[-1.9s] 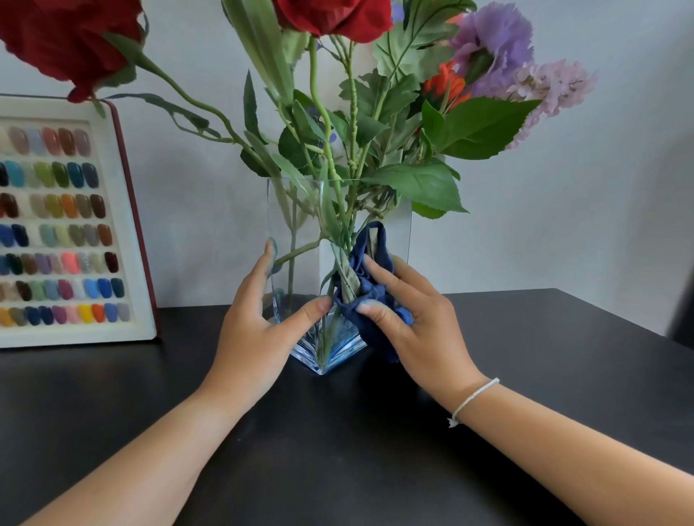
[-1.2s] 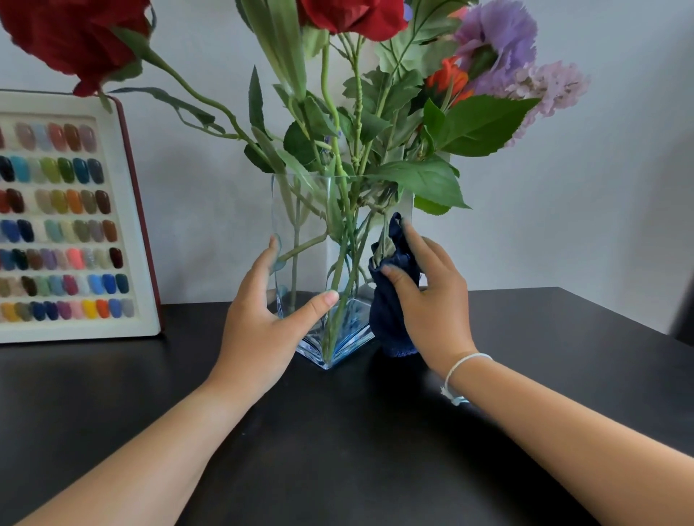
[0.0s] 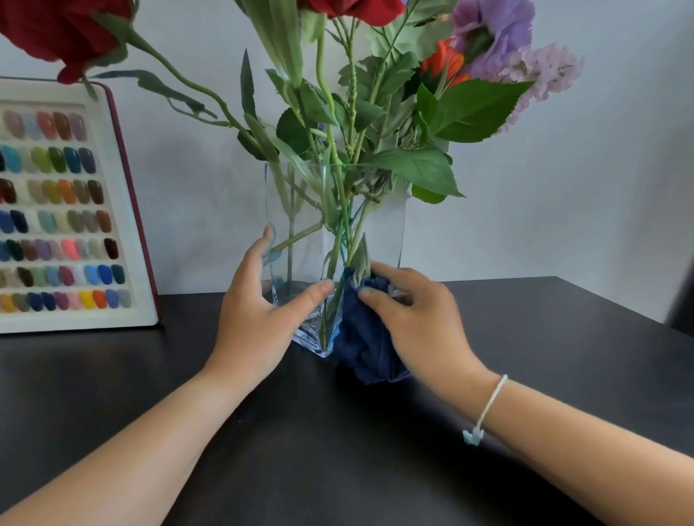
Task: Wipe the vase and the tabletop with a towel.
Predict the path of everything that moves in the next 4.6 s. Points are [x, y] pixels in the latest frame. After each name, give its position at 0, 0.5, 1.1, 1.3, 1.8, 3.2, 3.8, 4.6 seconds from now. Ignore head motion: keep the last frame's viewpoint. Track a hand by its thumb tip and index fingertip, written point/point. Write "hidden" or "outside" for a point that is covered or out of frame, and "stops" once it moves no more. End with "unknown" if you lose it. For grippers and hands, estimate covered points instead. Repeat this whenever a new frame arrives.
dark blue towel: [367, 331] [415, 298] [390, 313] [390, 318] [382, 324] [366, 315] [369, 318] [404, 301]
left hand: [334, 288]/[277, 220] [333, 284]/[275, 220] [334, 281]/[278, 218] [332, 283]/[276, 217] [333, 286]/[274, 220] [313, 275]/[277, 220] [313, 275]/[277, 222] [336, 291]/[279, 222]
right hand: [361, 287]/[352, 258] [405, 280]/[394, 254] [369, 326]/[353, 294] [362, 334]/[346, 319] [353, 346]/[352, 287] [352, 349]/[338, 332] [349, 355]/[339, 335] [394, 315]/[389, 294]

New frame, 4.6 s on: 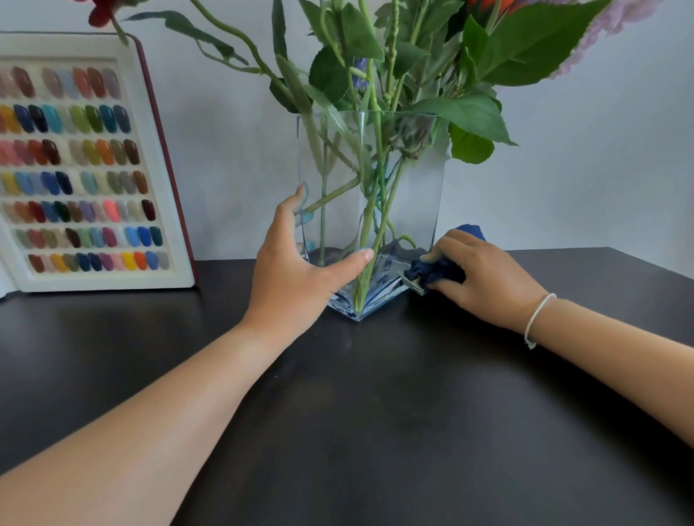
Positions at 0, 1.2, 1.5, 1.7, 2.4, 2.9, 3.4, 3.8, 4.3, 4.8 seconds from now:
dark blue towel: [440, 268] [443, 268] [459, 250] [452, 245] [415, 159] [404, 264] [411, 271] [447, 258] [472, 244] [530, 225]
left hand: [371, 252]/[311, 181] [372, 253]/[311, 179] [372, 252]/[315, 179] [373, 254]/[311, 177] [368, 253]/[307, 178] [350, 237]/[307, 179] [376, 263]/[307, 181] [373, 262]/[307, 179] [374, 262]/[309, 180] [364, 257]/[309, 178]
right hand: [429, 282]/[424, 261] [421, 284]/[413, 264] [442, 268]/[445, 254] [428, 267]/[431, 250] [405, 160]/[410, 132] [389, 313]/[367, 296] [395, 306]/[377, 288] [425, 282]/[408, 265] [454, 266]/[444, 255] [488, 234]/[479, 216]

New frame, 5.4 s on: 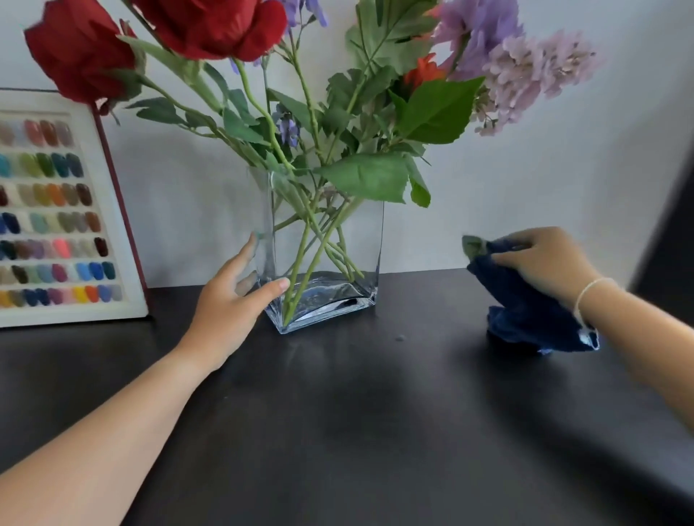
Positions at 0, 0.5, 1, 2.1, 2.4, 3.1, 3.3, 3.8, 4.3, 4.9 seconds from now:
dark blue towel: [528, 302] [467, 329] [467, 329] [467, 329] [467, 329] [526, 344] [553, 358] hidden hidden hidden
glass vase with flowers: [323, 246] [315, 246] [318, 247] [322, 250] [345, 243] stops
left hand: [287, 280]/[256, 230] [285, 278]/[257, 227] [281, 275]/[263, 235] [275, 272]/[265, 235] [264, 278]/[257, 245] [347, 327]/[368, 313] [356, 335]/[377, 314] [571, 322]/[576, 285] unknown
right hand: [491, 257]/[485, 252] [396, 258]/[394, 232] [375, 261]/[379, 242] [378, 263]/[384, 239] [399, 284]/[396, 257] [485, 304]/[477, 295] [491, 301]/[483, 297] [596, 353]/[589, 340] unknown

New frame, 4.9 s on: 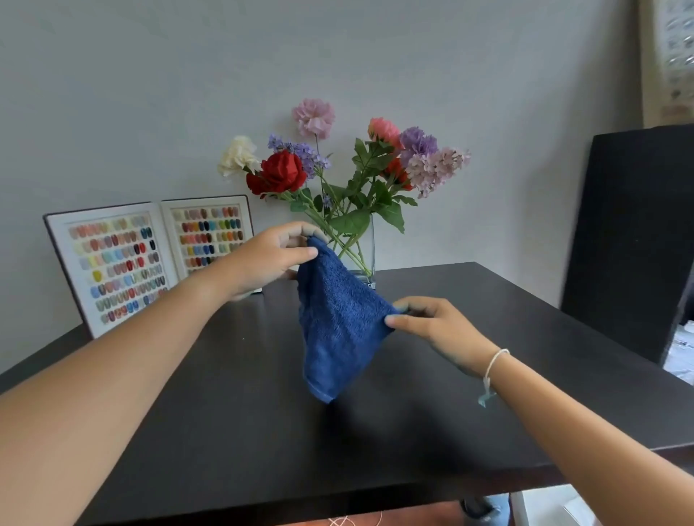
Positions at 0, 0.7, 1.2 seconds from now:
dark blue towel: [339, 320] [401, 313] [556, 310]
left hand: [318, 250]/[332, 244] [346, 263]/[354, 262] [487, 256]/[505, 251]
right hand: [384, 320]/[381, 323] [450, 258]/[446, 259] [620, 239]/[611, 240]

